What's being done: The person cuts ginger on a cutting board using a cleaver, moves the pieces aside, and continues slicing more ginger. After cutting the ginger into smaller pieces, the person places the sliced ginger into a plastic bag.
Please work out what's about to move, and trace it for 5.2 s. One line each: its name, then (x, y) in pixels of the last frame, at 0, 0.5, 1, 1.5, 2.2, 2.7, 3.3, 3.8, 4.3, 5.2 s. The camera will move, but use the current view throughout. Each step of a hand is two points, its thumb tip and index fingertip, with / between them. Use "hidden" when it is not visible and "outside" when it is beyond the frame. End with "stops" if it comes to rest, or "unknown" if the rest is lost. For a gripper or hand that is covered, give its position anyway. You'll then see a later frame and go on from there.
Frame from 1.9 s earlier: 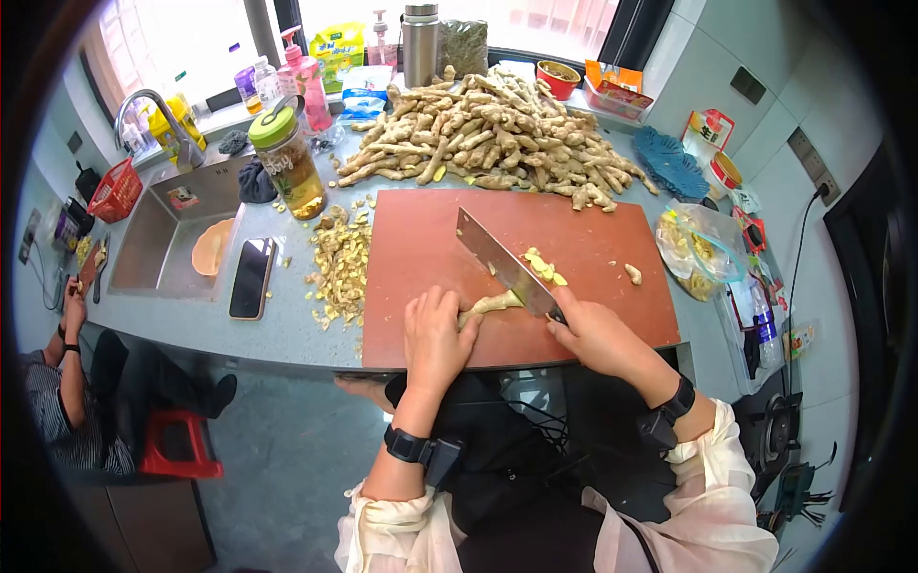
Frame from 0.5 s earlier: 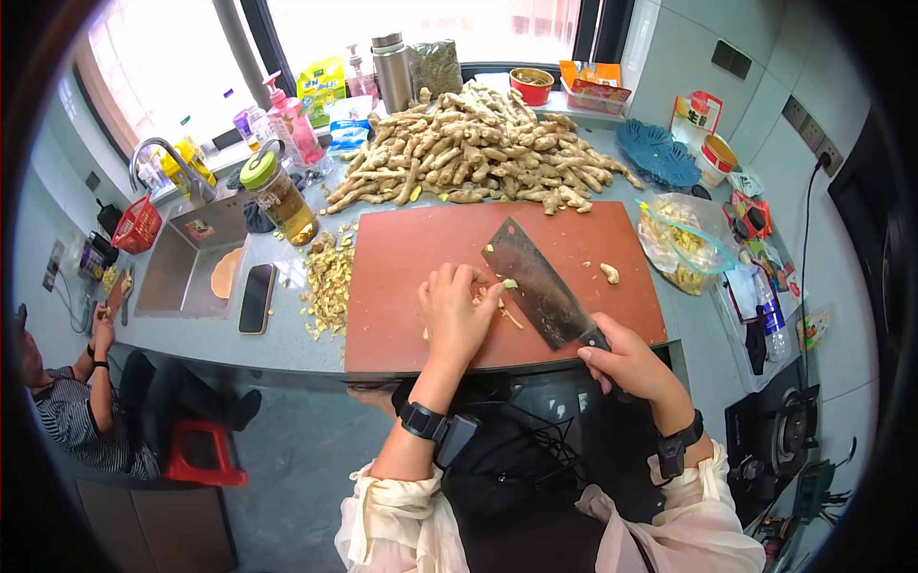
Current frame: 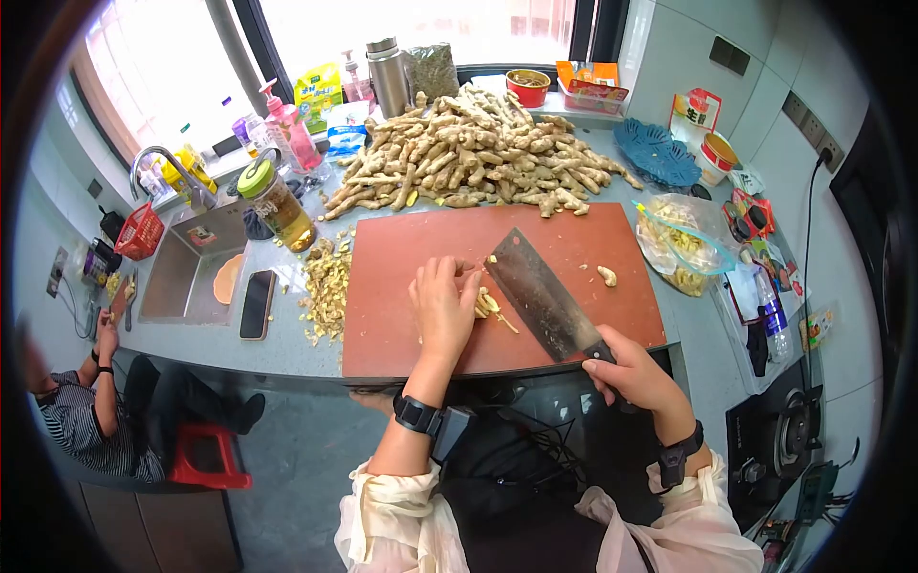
steel cleaver with black handle: (548, 299) (547, 310) (530, 320) (525, 320) (507, 297) (486, 299) (455, 280) (468, 284) stops
long ginger root: (467, 310) (467, 310) (467, 310) (404, 345) (406, 329) (406, 322) (399, 318) (402, 329) (402, 318) (408, 329)
small ginger scrap: (492, 259) (468, 263) (357, 292) stops
left hand: (477, 278)/(466, 271) (463, 266)/(460, 263) (340, 292)/(324, 270) (440, 336)/(427, 321) (439, 334)/(429, 322) stops
right hand: (587, 366)/(578, 350) (588, 377)/(581, 359) (573, 375)/(568, 361) (573, 370)/(564, 352) (558, 361)/(552, 338) (537, 358)/(538, 332) (501, 330)/(509, 310) (519, 341)/(528, 323) (513, 341)/(526, 321) (511, 347)/(518, 320)

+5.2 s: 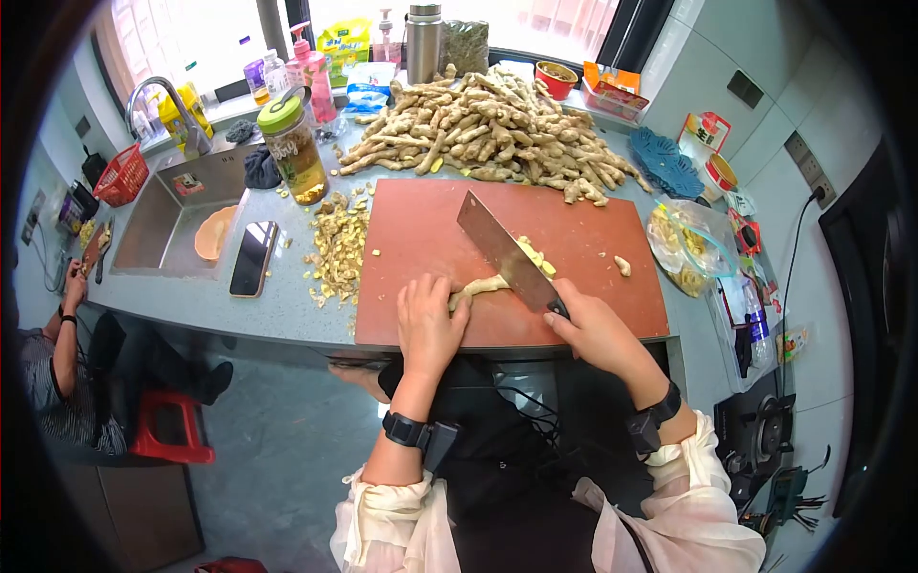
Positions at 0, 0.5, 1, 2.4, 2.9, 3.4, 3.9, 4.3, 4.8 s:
steel cleaver with black handle: (509, 256) (537, 259) (522, 254) (502, 266) (489, 248) (498, 251) (490, 242) (498, 249) (485, 243)
long ginger root: (479, 286) (479, 281) (470, 277) (472, 267) (470, 267) (468, 268) stops
left hand: (465, 299)/(454, 293) (465, 293)/(454, 290) (453, 289)/(446, 275) (469, 276)/(460, 256) (472, 273)/(464, 258) (470, 274)/(462, 264) (471, 276)/(461, 267) (471, 274)/(461, 269) (468, 274)/(453, 258)
right hand: (548, 320)/(553, 296) (562, 325)/(555, 307) (561, 320)/(559, 294) (546, 322)/(556, 306) (532, 305)/(540, 290) (539, 308)/(549, 291) (524, 295)/(532, 280) (537, 306)/(539, 286) (518, 297)/(528, 281)

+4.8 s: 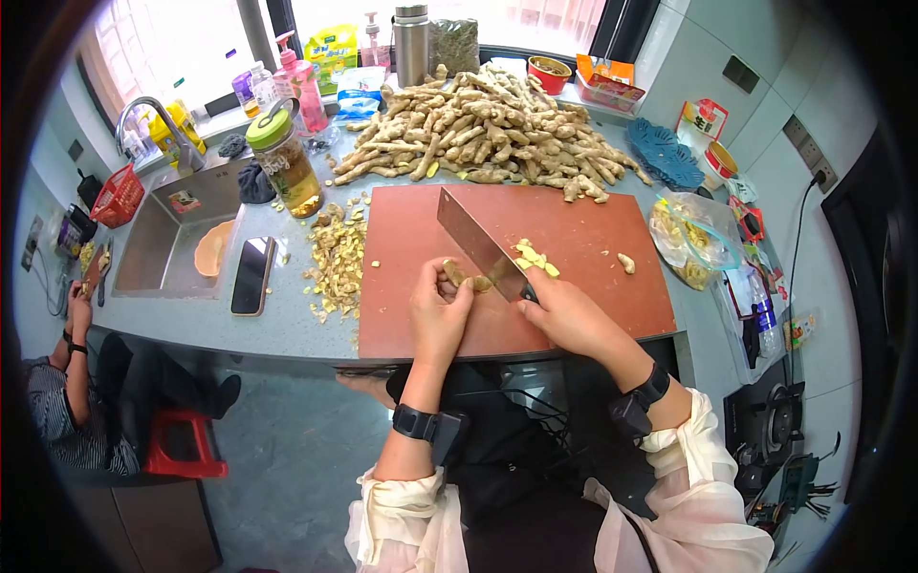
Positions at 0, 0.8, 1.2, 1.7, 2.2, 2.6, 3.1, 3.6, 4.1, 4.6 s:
steel cleaver with black handle: (485, 249) (489, 250) (480, 246) (486, 250) (473, 248) (469, 243) (462, 237) (457, 236) (462, 234) (476, 242)
left hand: (470, 282)/(454, 267) (462, 283)/(433, 254) (461, 285)/(437, 260) (456, 285)/(436, 270) (457, 285)/(449, 286) stops
right hand: (521, 304)/(531, 286) (528, 310)/(538, 292) (518, 301)/(524, 279) (528, 308)/(536, 288) (518, 305)/(529, 288) (508, 295)/(518, 275) (505, 289)/(507, 265) (506, 289)/(500, 259) (507, 284)/(501, 253) (522, 299)/(519, 259)

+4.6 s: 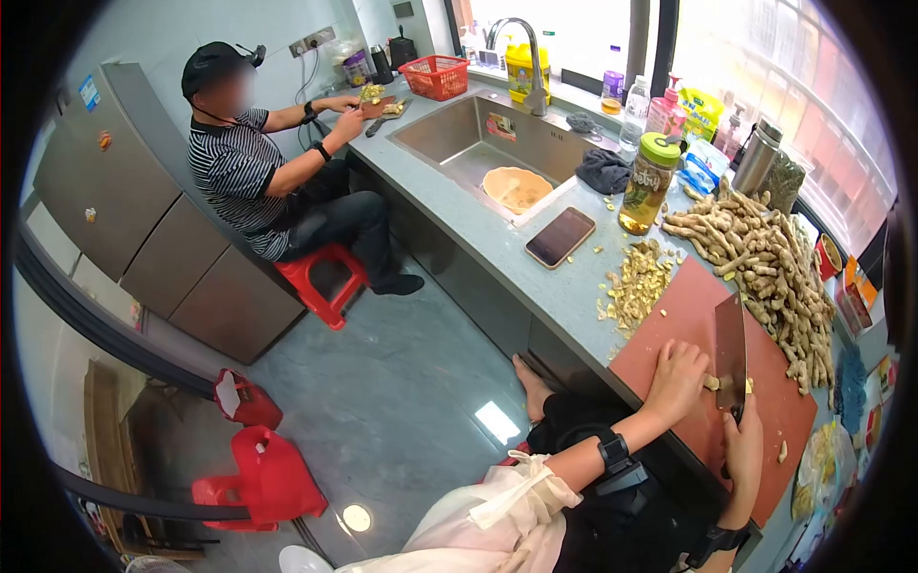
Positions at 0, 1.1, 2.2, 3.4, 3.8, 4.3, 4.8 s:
steel cleaver with black handle: (732, 355) (748, 373) (748, 374) (741, 377) stops
left hand: (703, 375)/(702, 367) (704, 375)/(702, 368) (702, 379)/(701, 369) (702, 393)/(704, 383) stops
right hand: (726, 419)/(743, 390) (727, 432)/(741, 414) (727, 434)/(747, 408) (732, 442)/(746, 427) (734, 446)/(749, 431) stops

